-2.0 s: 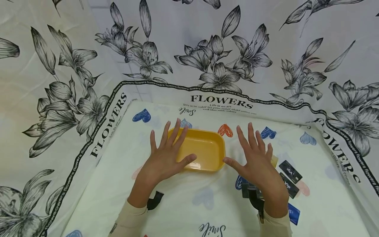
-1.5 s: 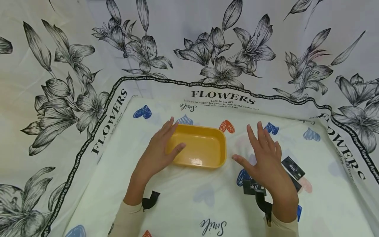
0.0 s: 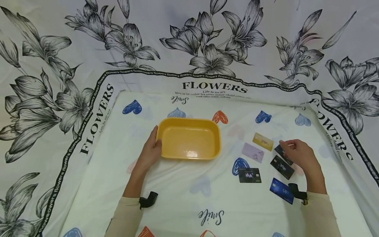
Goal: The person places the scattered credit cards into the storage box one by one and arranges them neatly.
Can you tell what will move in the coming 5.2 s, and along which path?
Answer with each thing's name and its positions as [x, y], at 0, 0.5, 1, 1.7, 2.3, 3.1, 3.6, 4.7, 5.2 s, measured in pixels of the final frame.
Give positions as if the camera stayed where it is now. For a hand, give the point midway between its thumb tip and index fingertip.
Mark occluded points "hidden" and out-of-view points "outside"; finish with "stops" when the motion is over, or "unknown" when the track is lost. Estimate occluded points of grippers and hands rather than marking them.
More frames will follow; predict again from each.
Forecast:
gold card: [263, 142] [259, 140] [250, 137] [227, 126] [172, 135] stops
right hand: [281, 143] [266, 145] [261, 135] [239, 124] [181, 133] [174, 135] [175, 135] [177, 136] [177, 137]

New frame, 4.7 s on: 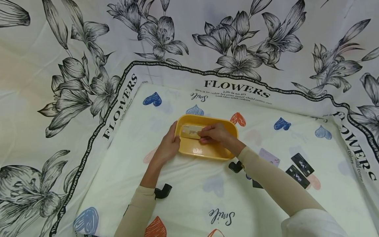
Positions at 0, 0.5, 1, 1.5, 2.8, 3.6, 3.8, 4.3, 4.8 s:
lavender card: [269, 157] [269, 157] [269, 157] [269, 157] [268, 158] [253, 135] [239, 132] [217, 135] [214, 138]
right hand: [195, 133] [195, 134] [200, 133] [249, 138] [273, 159] [258, 135] [243, 132] [220, 132] [216, 134]

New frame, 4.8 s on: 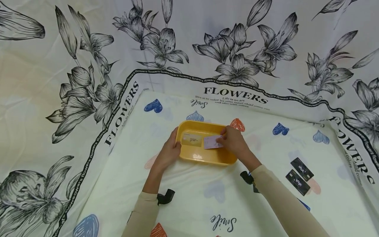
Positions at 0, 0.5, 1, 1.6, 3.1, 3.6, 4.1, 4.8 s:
black VIP card: [302, 169] [302, 169] [302, 169] [302, 169] [302, 171] [304, 170] [290, 153] [247, 142]
right hand: [216, 138] [216, 141] [216, 141] [216, 138] [307, 178] [307, 175] [297, 151] [253, 138]

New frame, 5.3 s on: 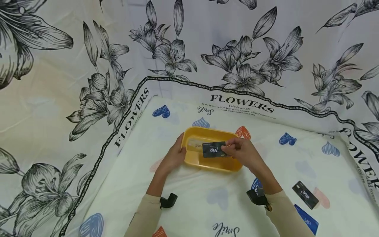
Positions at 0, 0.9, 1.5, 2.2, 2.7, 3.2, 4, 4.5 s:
black VIP card: [214, 149] [198, 157] stops
black VIP card: [306, 195] [306, 195] [306, 195] [306, 195] [306, 195] [306, 195] [298, 178] [242, 151]
right hand: [221, 147] [201, 154] [201, 156] [219, 153] [291, 169] unknown

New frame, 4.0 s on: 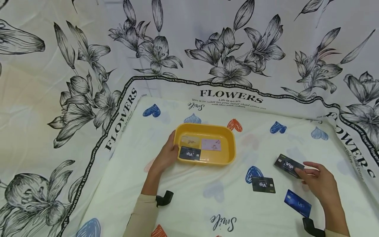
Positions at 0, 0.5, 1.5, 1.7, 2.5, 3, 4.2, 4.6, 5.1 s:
black VIP card: [289, 166] [232, 144] [212, 155] stops
right hand: [299, 166] [239, 142] [213, 151] [213, 152] [213, 153] [216, 146] [268, 181] [262, 181] [265, 179]

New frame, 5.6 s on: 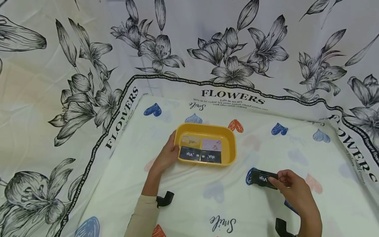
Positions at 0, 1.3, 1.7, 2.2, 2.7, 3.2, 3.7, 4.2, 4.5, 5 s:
black VIP card: [265, 179] [209, 138] [203, 138] [195, 140] [193, 141] stops
right hand: [270, 178] [213, 136] [208, 138] [199, 140] [197, 140] [196, 139] [195, 138] [202, 136] [257, 149] unknown

